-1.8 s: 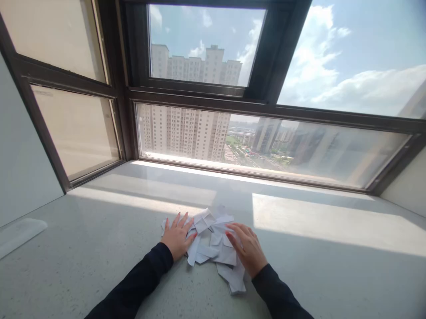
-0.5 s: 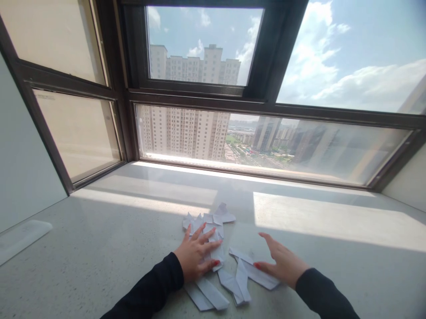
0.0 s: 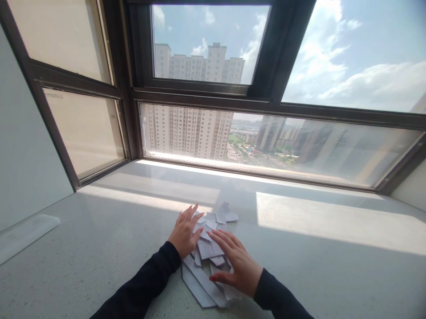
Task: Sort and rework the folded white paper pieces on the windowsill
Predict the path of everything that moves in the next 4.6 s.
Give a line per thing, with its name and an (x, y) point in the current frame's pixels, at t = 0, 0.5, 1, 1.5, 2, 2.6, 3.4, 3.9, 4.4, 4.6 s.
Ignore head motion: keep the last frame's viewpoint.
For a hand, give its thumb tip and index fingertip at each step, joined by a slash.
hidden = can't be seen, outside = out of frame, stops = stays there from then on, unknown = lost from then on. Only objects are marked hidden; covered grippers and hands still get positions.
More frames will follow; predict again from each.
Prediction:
white paper airplane: (227, 214) (227, 214) (227, 214) (227, 214) (227, 214) (227, 214) (207, 208) (185, 204) stops
long folded paper boat: hidden hidden hidden hidden (272, 272) (247, 262) (220, 256) (186, 241) (182, 238) (181, 236)
long folded paper boat: (208, 284) (208, 284) (208, 284) (208, 284) (208, 284) (199, 282) (193, 280) (151, 272) (156, 254) (158, 247)
left hand: (199, 231)/(206, 216) (203, 233)/(203, 218) (198, 234)/(204, 220) (192, 227)/(198, 214) (201, 277)/(198, 225) (221, 288)/(221, 234) (229, 243)/(221, 217) (193, 224)/(191, 206) (192, 250)/(193, 223) (211, 245)/(206, 234)
right hand: (214, 270)/(210, 233) (222, 253)/(219, 238) (228, 241)/(224, 240) (229, 238)/(225, 227) (253, 250)/(252, 230) (248, 220)/(245, 213) (254, 224)/(248, 219) (250, 226)/(241, 223) (245, 227)/(234, 229) (243, 229)/(235, 236)

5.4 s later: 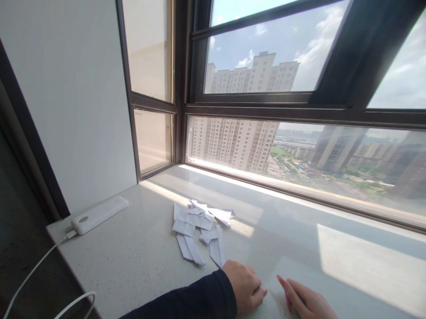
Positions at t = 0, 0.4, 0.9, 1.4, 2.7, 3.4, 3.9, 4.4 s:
white paper airplane: (222, 216) (222, 216) (222, 216) (222, 216) (222, 216) (222, 216) (270, 243) (289, 251)
white paper airplane: hidden hidden hidden hidden hidden (207, 238) (217, 229) (217, 229)
left hand: (264, 296)/(251, 295) (264, 296)/(251, 295) (264, 295)/(251, 293) (265, 295)/(251, 294) (205, 212)/(202, 205) (237, 237)/(236, 223) (230, 236)/(224, 219) (220, 235)/(233, 232)
right hand: (279, 281)/(292, 308) (277, 281)/(290, 308) (277, 282)/(291, 309) (277, 282)/(290, 309) (276, 278)/(286, 307) (282, 271)/(283, 292) (267, 262)/(264, 249) (300, 258)/(299, 251)

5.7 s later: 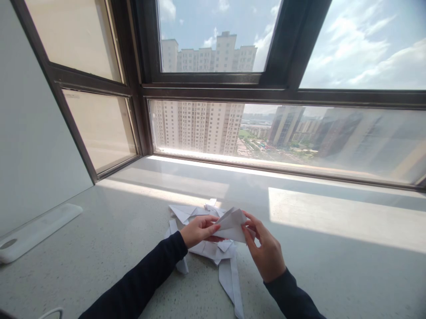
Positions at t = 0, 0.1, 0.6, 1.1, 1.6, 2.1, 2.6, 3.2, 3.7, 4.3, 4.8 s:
white paper airplane: (231, 227) (231, 228) (236, 226) (239, 224) (230, 229) (232, 230) (283, 221) (287, 223) stops
white paper airplane: (182, 214) (182, 214) (182, 214) (185, 205) (226, 221) (231, 222) hidden hidden hidden hidden hidden
square folded white paper: (202, 240) (202, 240) (202, 240) (202, 240) (202, 240) (202, 240) (202, 240) (204, 246) (207, 222) (205, 219) (222, 231)
square folded white paper: hidden hidden hidden (222, 243) (222, 243) (222, 243) (222, 243) (222, 243) (222, 241) (233, 233) (227, 249)
left hand: (221, 229)/(226, 223) (222, 234)/(227, 225) (208, 221)/(211, 210) (182, 202)/(177, 200) (215, 215)/(227, 226) (224, 232)/(228, 228) (205, 214)/(208, 213) (211, 243)/(201, 227) (209, 216)/(202, 207) (205, 210)/(207, 212) (226, 231)/(231, 236)
right hand: (246, 230)/(242, 215) (245, 230)/(241, 217) (241, 226)/(241, 232) (245, 225)/(245, 230) (239, 229)/(242, 233) (235, 229)/(234, 229) (288, 222)/(293, 228) (254, 219)/(250, 219) (229, 234)/(236, 228) (242, 225)/(244, 227) (233, 232)/(232, 234)

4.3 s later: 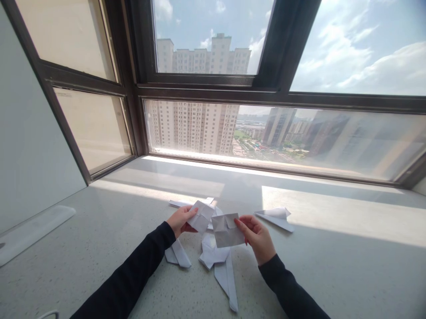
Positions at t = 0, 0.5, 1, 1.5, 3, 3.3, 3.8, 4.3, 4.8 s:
square folded white paper: (201, 216) (217, 227) (215, 226) hidden hidden hidden hidden hidden hidden
square folded white paper: (228, 229) (222, 245) (218, 236) (243, 215) (227, 223) (225, 225) (250, 216) (243, 219) (242, 220)
long folded paper boat: (178, 205) (178, 205) (178, 205) (178, 205) (178, 205) (178, 205) (178, 205) (191, 208) (191, 221)
left hand: (201, 209)/(203, 211) (221, 227)/(226, 233) (222, 235)/(220, 225) (207, 217)/(207, 212) (226, 238)/(224, 215) (223, 225)/(223, 218) (197, 213)/(200, 207) (182, 211)/(186, 201) (191, 218)/(181, 213)
right hand: (237, 222)/(238, 224) (228, 229)/(227, 231) (225, 231)/(228, 239) (249, 215)/(251, 222) (235, 222)/(240, 235) (230, 223)/(233, 217) (253, 215)/(251, 214) (246, 218)/(243, 216) (244, 218)/(242, 216)

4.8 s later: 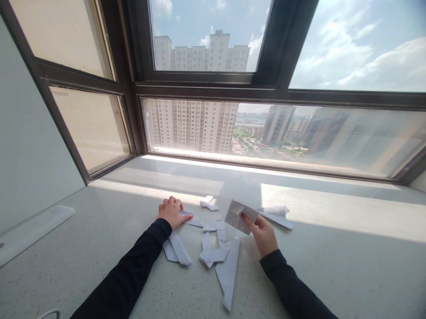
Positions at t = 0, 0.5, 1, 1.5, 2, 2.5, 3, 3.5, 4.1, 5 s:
square folded white paper: (242, 217) (243, 216) (242, 216) (243, 217) (281, 238) stops
long folded paper boat: (228, 271) (228, 271) (229, 278) (215, 225) (199, 205) (213, 211) (223, 221) (226, 221) (224, 222) (232, 219)
long folded paper boat: (190, 219) (185, 206) (173, 212) (173, 212) (173, 212) (173, 212) (178, 207) (203, 207) (219, 218) hidden
long folded paper boat: (170, 253) (170, 253) (170, 253) (170, 253) (170, 253) (170, 253) (170, 253) (170, 253) (170, 257) (170, 262)
left hand: (191, 217)/(181, 212) (190, 206)/(190, 201) (240, 283)/(227, 248) (214, 213)/(210, 217) (195, 199)/(192, 203) (206, 203)/(203, 208) (182, 208)/(177, 204) (206, 207)/(208, 207) (225, 230)/(227, 220) (169, 260)/(172, 237)
right hand: (244, 216)/(242, 214) (245, 215)/(243, 213) (245, 214)/(243, 214) (246, 214)/(244, 213) (281, 235)/(287, 241) (269, 211)/(277, 213) (229, 228)/(228, 239) (229, 228)/(227, 217) (227, 230)/(231, 213) (232, 223)/(235, 231)

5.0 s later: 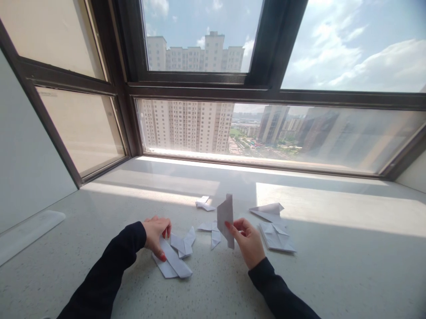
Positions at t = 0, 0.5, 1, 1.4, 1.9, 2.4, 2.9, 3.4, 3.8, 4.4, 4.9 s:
long folded paper boat: (226, 219) (212, 251) (225, 265) (234, 274) (286, 269) stops
long folded paper boat: (175, 259) (206, 257) hidden hidden hidden hidden hidden hidden hidden hidden hidden
long folded paper boat: (164, 265) (205, 262) hidden hidden hidden hidden hidden hidden hidden hidden hidden
small origami bird: (205, 204) (205, 204) (205, 204) (205, 204) (205, 204) (205, 204) (205, 204) (205, 204) (205, 204) (203, 204) (203, 217)
small origami bird: (212, 232) (212, 232) (212, 232) (212, 232) (212, 232) (212, 232) (213, 239) (212, 223) (213, 226) (220, 216) (219, 214)
small origami bird: (184, 243) (184, 243) (184, 243) (184, 243) (184, 243) (188, 237) (192, 212) (204, 227) (207, 230) hidden hidden
left hand: (164, 263)/(168, 239) (206, 240)/(206, 247) (220, 270)/(220, 269) (221, 272)/(222, 276) (205, 220)/(207, 220) (199, 244)/(187, 233) (199, 220)/(194, 215) (206, 238)/(213, 223) (213, 235)/(214, 229) (204, 205)/(200, 200) (211, 225)/(206, 213)
right hand: (227, 223)/(230, 230) (225, 260)/(226, 263) (232, 263)/(233, 268) (236, 273)/(235, 273) (294, 261)/(299, 269) (269, 241)/(274, 234) (221, 233)/(219, 228) (220, 222)/(220, 225) (217, 225)/(220, 215) (222, 221)/(227, 224) (220, 221)/(222, 223)

